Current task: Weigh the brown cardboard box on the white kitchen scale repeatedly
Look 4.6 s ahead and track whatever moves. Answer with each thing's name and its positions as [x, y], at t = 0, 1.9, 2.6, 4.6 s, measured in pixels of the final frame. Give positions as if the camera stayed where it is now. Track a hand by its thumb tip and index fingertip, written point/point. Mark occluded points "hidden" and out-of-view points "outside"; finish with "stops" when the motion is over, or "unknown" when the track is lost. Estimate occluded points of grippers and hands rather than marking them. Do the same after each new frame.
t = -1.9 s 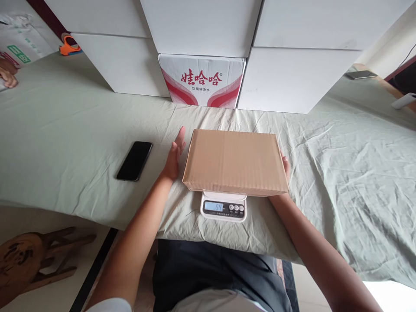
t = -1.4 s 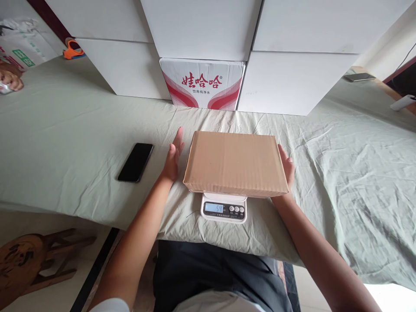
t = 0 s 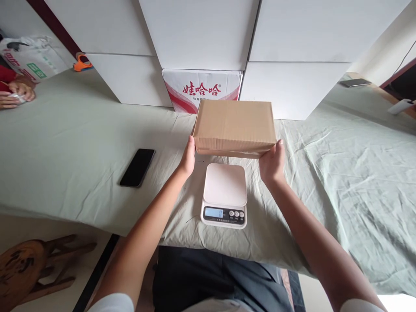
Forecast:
brown cardboard box: [235, 127] [233, 137] [246, 141] [235, 167]
left hand: [189, 135]/[204, 129] [191, 141]/[203, 134] [180, 164]/[202, 146] [176, 151]/[189, 143]
right hand: [284, 138]/[262, 129] [271, 149]/[257, 141] [304, 169]/[275, 159] unknown

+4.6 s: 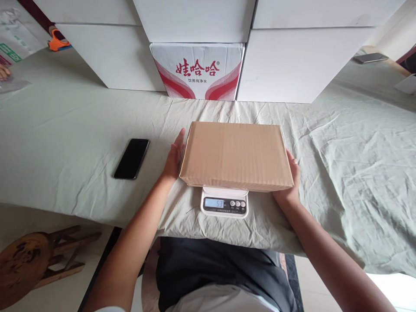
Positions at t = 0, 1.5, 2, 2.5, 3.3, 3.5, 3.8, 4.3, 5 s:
brown cardboard box: [237, 155] [236, 155] [239, 110] [234, 121] [236, 122] [235, 121] [235, 121] [234, 121] [236, 117]
left hand: [171, 140]/[186, 130] [163, 177]/[188, 159] [181, 121]/[201, 112] [192, 126]/[207, 121] [194, 127]/[208, 122] [194, 126]/[208, 121] [193, 126]/[208, 120] [185, 127]/[196, 115] [186, 128]/[205, 120]

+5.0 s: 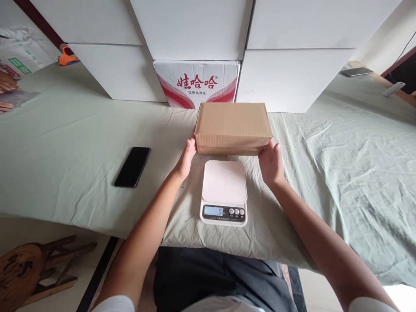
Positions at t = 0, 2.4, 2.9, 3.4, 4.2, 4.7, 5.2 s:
brown cardboard box: [233, 127] [232, 164] [232, 164] [232, 164] [232, 164] [232, 164] [232, 153]
left hand: [185, 138]/[203, 129] [167, 144]/[184, 132] [160, 144]/[178, 128] [160, 145]/[179, 130] [155, 146]/[175, 129] unknown

